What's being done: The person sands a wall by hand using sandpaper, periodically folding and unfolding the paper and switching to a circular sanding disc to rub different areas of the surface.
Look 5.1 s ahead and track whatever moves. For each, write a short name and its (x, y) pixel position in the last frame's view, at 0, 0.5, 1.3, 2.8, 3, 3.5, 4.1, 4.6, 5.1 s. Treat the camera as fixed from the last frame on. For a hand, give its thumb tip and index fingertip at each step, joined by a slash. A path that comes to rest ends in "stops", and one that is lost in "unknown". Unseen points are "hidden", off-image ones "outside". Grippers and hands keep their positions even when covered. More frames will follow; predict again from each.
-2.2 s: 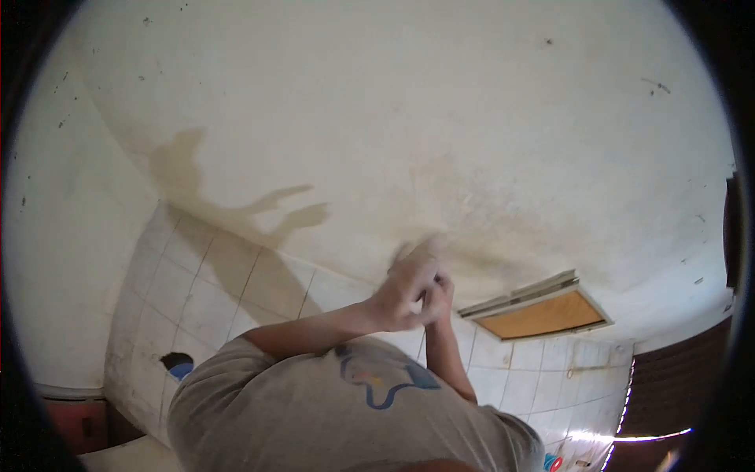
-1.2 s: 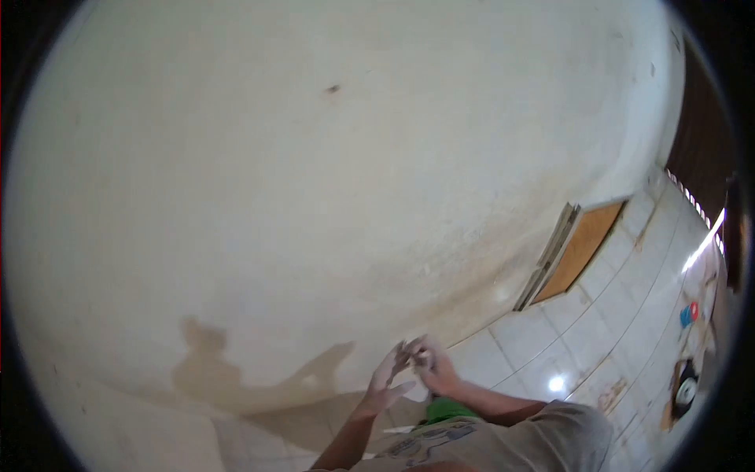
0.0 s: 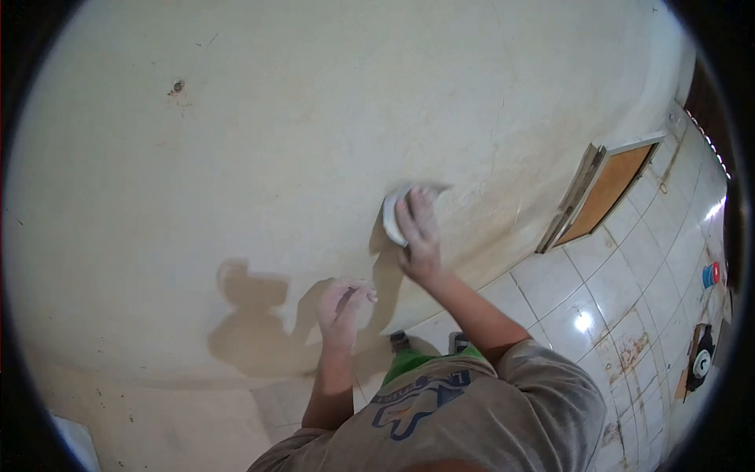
brown sandpaper sheet with white backing: (405, 212) (440, 161) (388, 159) (433, 210) (420, 154) (423, 201) (414, 225) (380, 179) (439, 181)
left hand: (361, 293)/(364, 287) (349, 297)/(353, 292) (326, 307)/(334, 299) (327, 315)/(348, 312) (303, 313)/(350, 301) (288, 328)/(335, 325) (334, 324)/(331, 334) (352, 317)/(348, 322) (352, 326)/(345, 334)
right hand: (404, 233)/(396, 202) (414, 191)/(420, 155) (379, 205)/(369, 169) (442, 194)/(439, 188) (403, 162)/(399, 180) (407, 196)/(404, 210) (393, 241)/(405, 243) (357, 203)/(373, 215) (414, 196)/(421, 207)

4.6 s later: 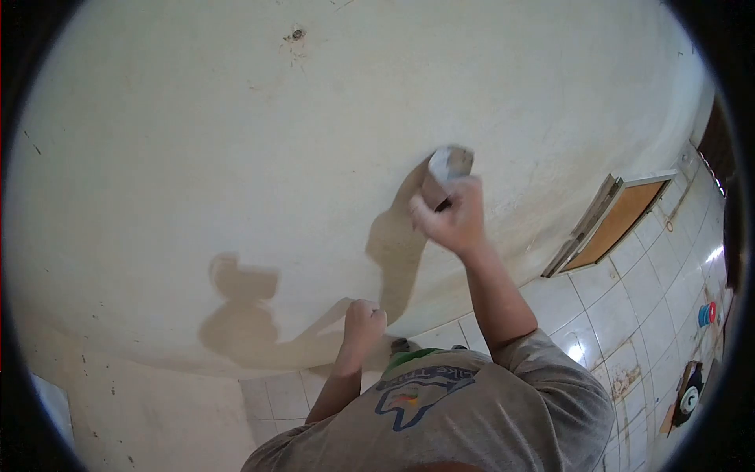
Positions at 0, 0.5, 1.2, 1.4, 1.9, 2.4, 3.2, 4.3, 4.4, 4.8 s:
brown sandpaper sheet with white backing: (446, 173) (491, 185) (479, 177) (436, 222) (472, 176) (499, 178) (470, 177) (434, 200) (446, 229) (518, 204)
left hand: (377, 311)/(371, 316) (379, 318)/(371, 327) (364, 318)/(362, 331) (373, 311)/(373, 322) (388, 311)/(388, 324) (376, 315)/(377, 327) (388, 329)/(390, 340) (393, 321)/(392, 334) (394, 319)/(389, 331) (386, 307)/(381, 320)
right hand: (421, 192)/(434, 205) (466, 195)/(472, 207) (454, 193)/(473, 204) (424, 232)/(442, 242) (454, 194)/(468, 206) (486, 181)/(497, 194) (453, 192)/(468, 207) (428, 211)/(439, 221) (435, 232)/(445, 243) (516, 195)/(514, 187)

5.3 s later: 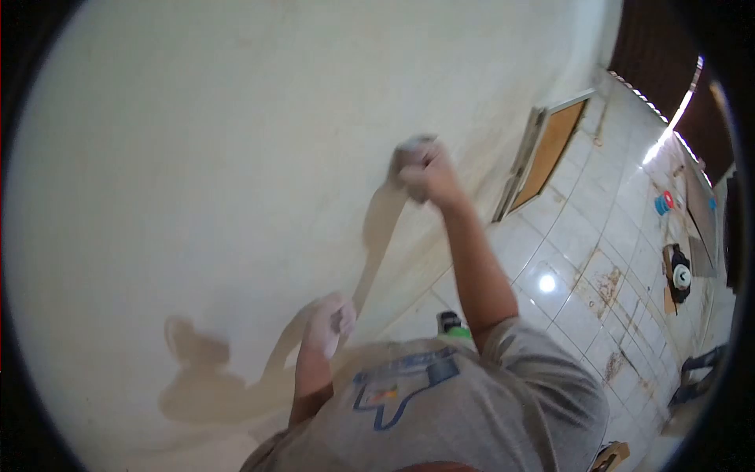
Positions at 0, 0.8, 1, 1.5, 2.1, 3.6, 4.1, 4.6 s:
brown sandpaper sheet with white backing: (412, 159) (475, 182) (473, 162) (463, 133) (418, 165) (455, 149) (373, 287) (457, 159)
left hand: (338, 298)/(340, 314) (350, 301)/(350, 314) (353, 295)/(353, 308) (334, 304)/(338, 310) (312, 312)/(315, 320) (346, 314)/(346, 324) (358, 303)/(353, 314) (312, 342)/(317, 350)
right hand: (401, 177)/(416, 180) (474, 178)/(479, 173) (472, 159)/(478, 153) (464, 133)/(467, 134) (413, 181)/(429, 181) (451, 160)/(455, 159) (378, 300)/(382, 296) (444, 172)/(447, 175)

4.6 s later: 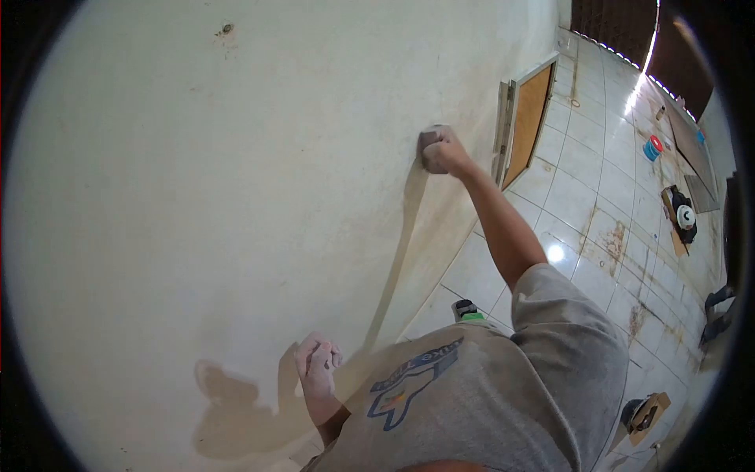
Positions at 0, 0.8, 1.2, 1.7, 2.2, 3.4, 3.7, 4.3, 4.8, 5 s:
brown sandpaper sheet with white backing: (432, 147) (469, 164) (385, 205) (442, 126) (354, 238) (455, 165) (382, 222) (425, 148) (373, 278) (437, 176)
left hand: (324, 348)/(330, 355) (335, 333)/(350, 333) (344, 340)/(357, 341) (318, 320)/(330, 325) (341, 319)/(352, 326) (345, 320)/(356, 323) (351, 305)/(359, 311) (335, 304)/(338, 306) (322, 301)/(341, 300) (330, 305)/(347, 307)
right hand: (421, 162)/(425, 164) (464, 167)/(467, 160) (392, 217)/(391, 210) (433, 137)/(435, 131) (363, 254)/(371, 249) (449, 167)/(450, 164) (380, 237)/(391, 232) (420, 175)/(433, 170) (389, 293)/(387, 286) (432, 198)/(440, 194)

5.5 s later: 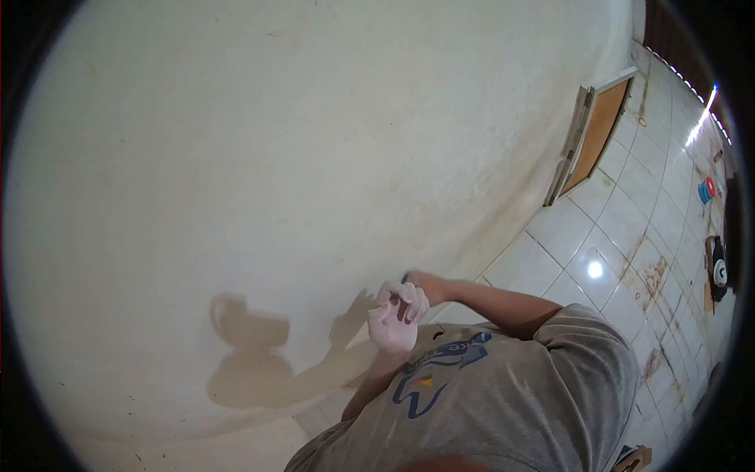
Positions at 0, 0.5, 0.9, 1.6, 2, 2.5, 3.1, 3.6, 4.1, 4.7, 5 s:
brown sandpaper sheet with white backing: (409, 277) (536, 161) (426, 216) (385, 180) (390, 234) (404, 222) (447, 266) (396, 153) (523, 256) (544, 320) (527, 294)
left hand: (381, 302)/(402, 302) (347, 309)/(368, 310) (356, 312)/(374, 315) (347, 318)/(365, 324) (353, 318)/(367, 327) (348, 326)/(358, 337) (376, 339)/(390, 340) (427, 314)/(438, 312) (478, 304)/(480, 299) (517, 315)/(527, 296) (505, 289)/(505, 276)
right hand: (408, 298)/(410, 293) (525, 173)/(532, 171) (423, 241)/(431, 234) (407, 215)/(428, 197) (393, 263)/(400, 259) (398, 241)/(402, 242) (447, 264)/(442, 259) (412, 207)/(422, 205) (530, 279)/(531, 277) (550, 341)/(538, 320) (545, 319)/(529, 302)

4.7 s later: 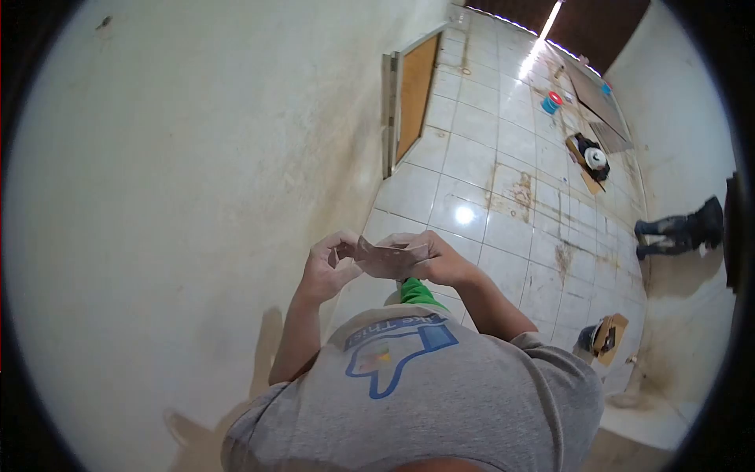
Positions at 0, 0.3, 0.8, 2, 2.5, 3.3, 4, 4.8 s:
brown sandpaper sheet with white backing: (389, 258) (359, 243) (345, 225) (308, 230) (320, 276) (357, 206) (323, 190) (171, 240)
left hand: (362, 268)/(362, 246) (339, 250)/(329, 236) (328, 240)/(316, 229) (287, 322)/(291, 322) (292, 275)/(312, 251) (346, 203)/(326, 201) (330, 194)/(315, 181) (195, 221)/(148, 234)
right hand: (406, 274)/(379, 260) (388, 256)/(360, 247) (364, 234)/(337, 221) (326, 236)/(303, 229) (328, 270)/(316, 267) (356, 201)/(351, 206) (341, 161)/(329, 165) (347, 178)/(338, 185)

